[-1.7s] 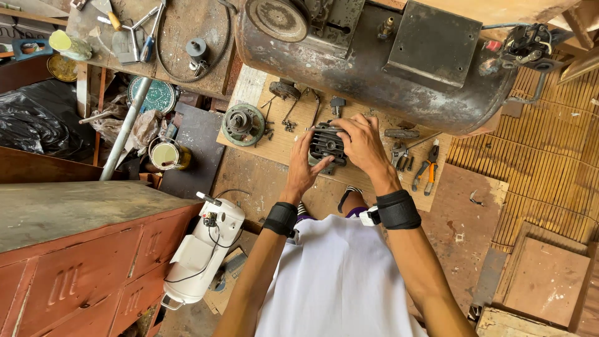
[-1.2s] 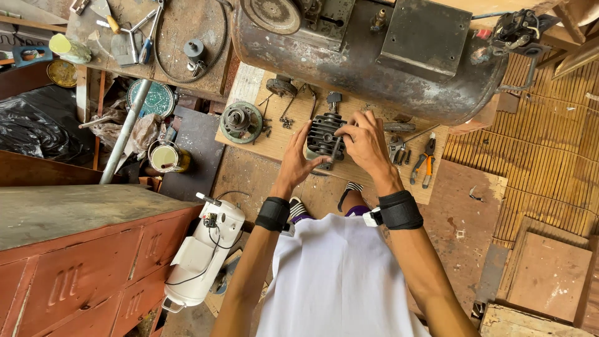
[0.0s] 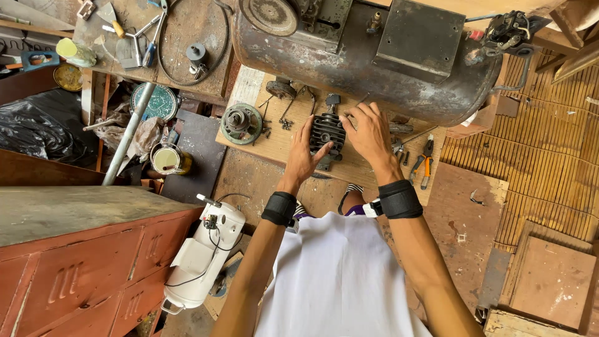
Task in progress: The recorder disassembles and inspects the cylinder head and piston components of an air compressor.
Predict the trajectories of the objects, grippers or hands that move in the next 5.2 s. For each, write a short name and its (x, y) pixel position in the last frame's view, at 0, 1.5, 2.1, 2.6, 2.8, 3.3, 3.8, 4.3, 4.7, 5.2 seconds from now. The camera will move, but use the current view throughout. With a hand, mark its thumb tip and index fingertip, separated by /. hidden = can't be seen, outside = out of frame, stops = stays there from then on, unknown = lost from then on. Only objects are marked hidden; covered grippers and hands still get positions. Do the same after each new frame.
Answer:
L-shaped hex key: (358, 105) (346, 121) (340, 97) (323, 125) (327, 135) (349, 128) (344, 102) (323, 122) (334, 133) (349, 122)
left hand: (332, 144)/(310, 115) (334, 131)/(332, 120) (316, 129)/(317, 121) (303, 127)/(305, 120) (319, 142)/(322, 138) (328, 146)/(330, 139) (329, 148)/(328, 139) (313, 147)/(317, 143) (317, 143)/(323, 133) (322, 140)/(325, 125)
right hand: (342, 118)/(348, 113) (354, 126)/(351, 120) (335, 117)/(336, 111) (336, 126)/(328, 123) (339, 134)/(333, 131) (354, 135)/(353, 124) (340, 123)/(340, 116) (337, 127)/(330, 120) (335, 137)/(337, 126) (352, 126)/(349, 119)

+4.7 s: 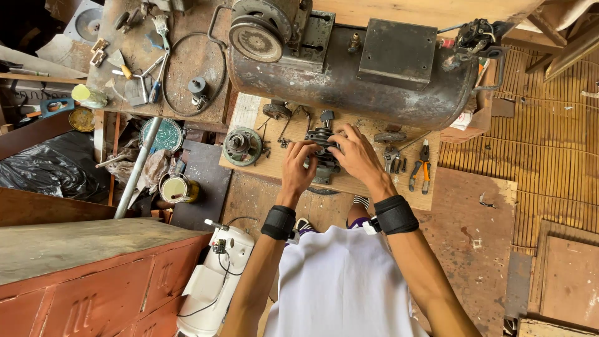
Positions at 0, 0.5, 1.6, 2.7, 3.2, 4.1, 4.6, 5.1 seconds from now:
L-shaped hex key: (328, 146) (342, 136) (318, 134) (336, 135) (343, 113) (332, 148) (337, 135) (329, 110)
left hand: (313, 156)/(318, 147) (318, 153)/(320, 140) (307, 148)/(310, 133) (335, 148)/(331, 138) (339, 142)/(329, 138) (319, 141)/(321, 129) (328, 145)/(324, 136) (325, 143)/(323, 135)
right hand: (330, 150)/(331, 140) (345, 139)/(342, 133) (334, 140)/(327, 135) (343, 137)/(340, 131) (335, 134)/(337, 128) (340, 144)/(334, 140) (341, 138)/(338, 130) (328, 132)/(329, 123)

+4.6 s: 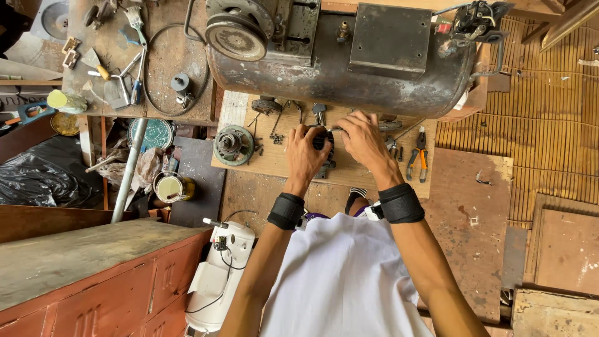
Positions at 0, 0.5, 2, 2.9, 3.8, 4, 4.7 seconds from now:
L-shaped hex key: (336, 129) (326, 104) (341, 129) (331, 135) (330, 135) (331, 133) (335, 137)
left hand: (327, 140)/(322, 131) (324, 138)/(322, 130) (330, 138)/(324, 130) (334, 143)/(315, 115) stops
right hand: (341, 132)/(337, 123) (327, 127)/(327, 117) (344, 124)/(342, 128) (329, 132)/(341, 131) (327, 133)/(340, 132) (334, 135)/(336, 127) (327, 132)/(339, 131)

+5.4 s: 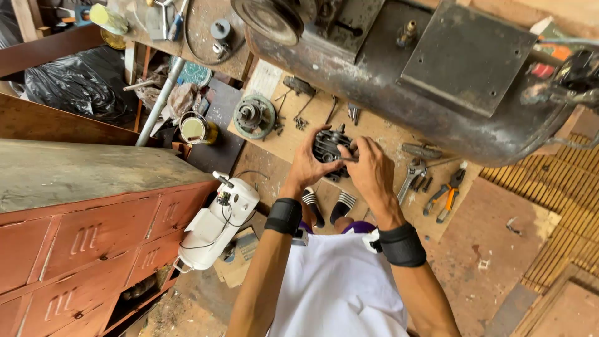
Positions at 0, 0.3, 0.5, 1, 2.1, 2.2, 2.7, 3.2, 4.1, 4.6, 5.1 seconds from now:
finned metal cylinder head: (330, 147) (330, 148) (330, 149) (329, 148) (330, 151) (332, 151) (335, 154) (334, 155) (337, 153) (349, 153) (351, 155)
L-shaped hex key: (348, 158) (345, 165) (345, 167) (343, 163) (374, 179) (387, 184) hidden hidden (398, 179) stops
dark head bolt: hidden hidden hidden hidden (362, 152) (375, 158) (432, 201) (423, 187) (429, 187) stops
left hand: (342, 161)/(328, 126) (344, 163)/(329, 128) (345, 164)/(329, 129) (342, 165)/(328, 128) (345, 167)/(326, 131) (346, 166)/(327, 130) (348, 167)/(331, 132) (347, 169)/(330, 135) (354, 172)/(326, 131) (352, 178)/(350, 129) (339, 179)/(362, 130)
right hand: (340, 149)/(354, 147) (344, 152)/(347, 144) (347, 157)/(343, 148) (342, 152)/(349, 145) (365, 159)/(368, 152) (378, 170)/(382, 162) (430, 202)/(437, 198) (423, 191)/(427, 188) (335, 189)/(348, 147) (330, 185)/(353, 148) (330, 169)/(354, 154)

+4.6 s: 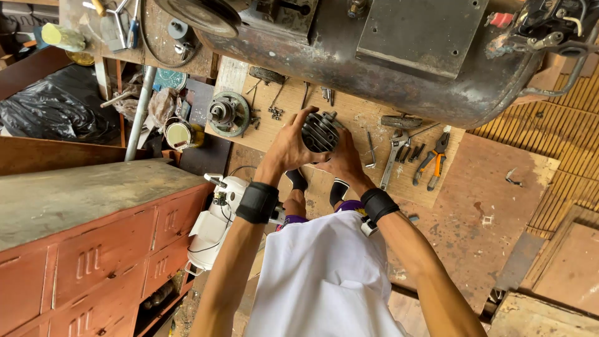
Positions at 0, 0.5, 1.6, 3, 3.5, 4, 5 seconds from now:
finned metal cylinder head: (319, 133) (321, 135) (317, 130) (313, 126) (313, 126) (314, 126) (308, 125)
orange-handled pliers: (434, 158) (434, 158) (429, 152) (332, 155) (318, 152) (319, 144) (314, 137)
left hand: (326, 157)/(316, 108) (314, 161)/(327, 106) (326, 151)/(318, 105) (323, 148)/(310, 103) (323, 147)/(310, 104) (320, 146)/(309, 105) (318, 143)/(303, 103)
right hand: (312, 167)/(327, 126) (310, 151)/(331, 132) (412, 160)/(431, 161) (351, 159)/(348, 164) (335, 149)/(333, 151) (335, 132)/(334, 140) (325, 134)/(334, 146)

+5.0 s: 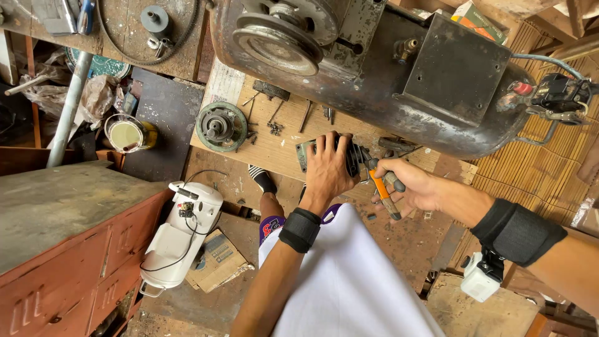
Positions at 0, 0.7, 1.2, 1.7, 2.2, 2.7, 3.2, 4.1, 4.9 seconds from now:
finned metal cylinder head: (348, 157) (346, 159) (350, 163) (350, 162) (350, 167) (370, 187) (389, 229) (368, 183) (373, 197)
orange-handled pliers: (380, 183) (376, 186) (372, 193) (399, 197) (420, 185) (419, 174) (420, 167) stops
left hand: (355, 175)/(346, 135) (355, 176)/(350, 135) (359, 181)/(351, 140) (357, 180)/(349, 140) (354, 191)/(352, 144) (381, 210)/(368, 155) (406, 269)/(395, 182) (325, 179)/(364, 150) (320, 185)/(400, 166)
right hand: (377, 173)/(376, 182) (372, 197)/(375, 197) (370, 214)/(366, 199) (398, 222)/(395, 194) (402, 196)/(431, 185) (396, 188)/(429, 174) (398, 183)/(432, 169) stops

